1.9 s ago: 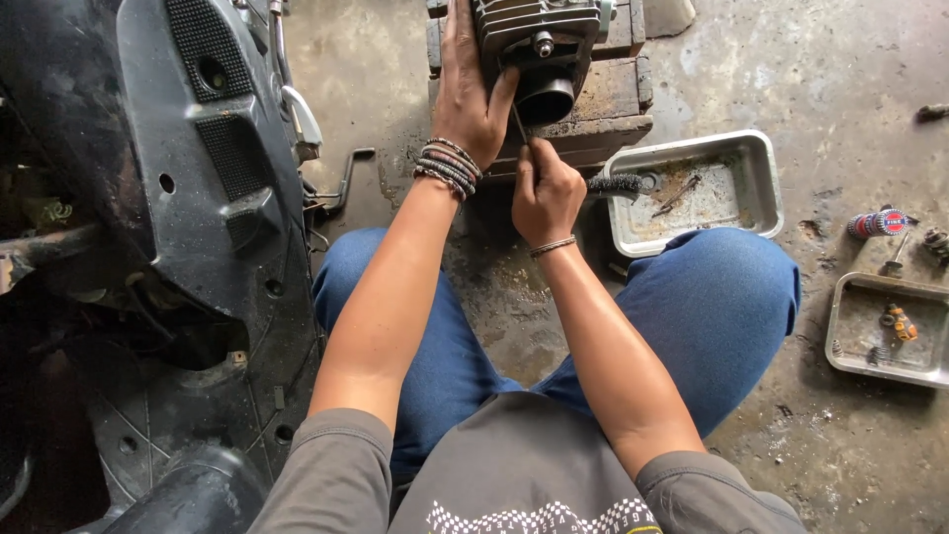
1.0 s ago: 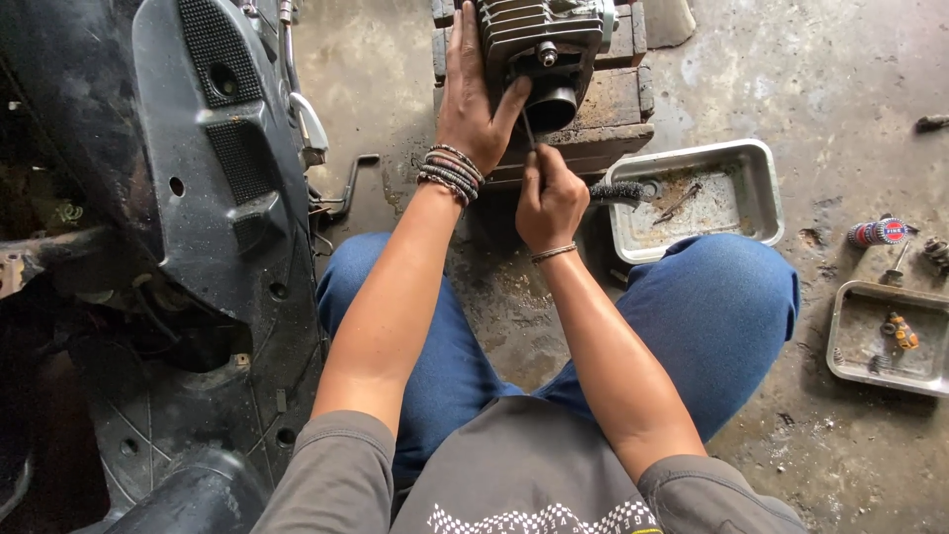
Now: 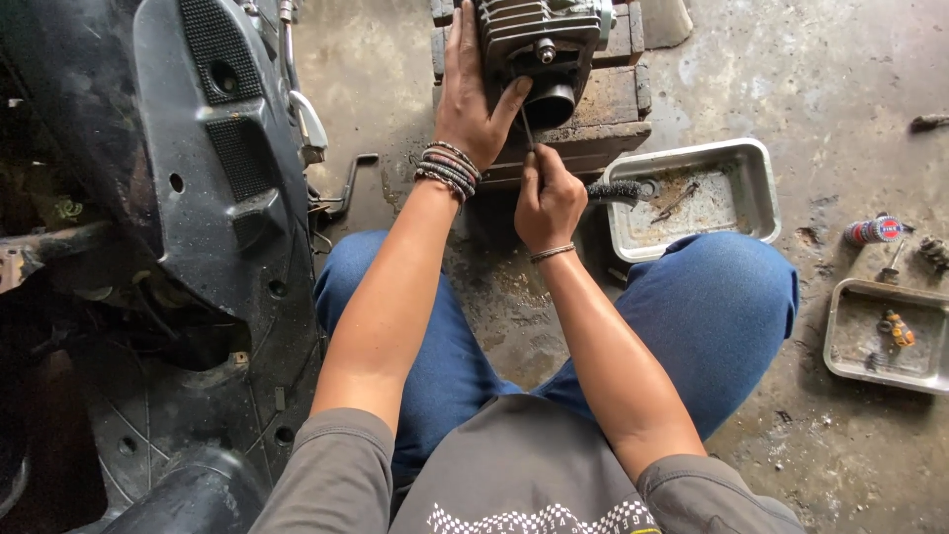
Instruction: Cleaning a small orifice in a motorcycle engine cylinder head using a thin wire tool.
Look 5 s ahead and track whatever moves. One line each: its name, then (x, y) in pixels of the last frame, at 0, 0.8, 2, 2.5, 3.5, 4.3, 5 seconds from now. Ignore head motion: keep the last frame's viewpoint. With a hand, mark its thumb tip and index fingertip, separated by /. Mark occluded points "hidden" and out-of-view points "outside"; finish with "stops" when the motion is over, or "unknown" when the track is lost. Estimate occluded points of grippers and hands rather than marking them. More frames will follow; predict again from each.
thin metal T-handle tool: (528, 131) (519, 142) (517, 160) (519, 159) (516, 177) stops
left hand: (531, 79)/(466, 10) (524, 96)/(466, 21) (506, 97)/(500, 99) (507, 101)/(501, 104) (516, 105)/(468, 52) (514, 107)/(467, 62) (520, 103)/(472, 56)
right hand: (532, 161)/(532, 149) (522, 171)/(520, 168) (524, 190)/(512, 203) (528, 183)/(516, 200) (527, 192)/(518, 217) stops

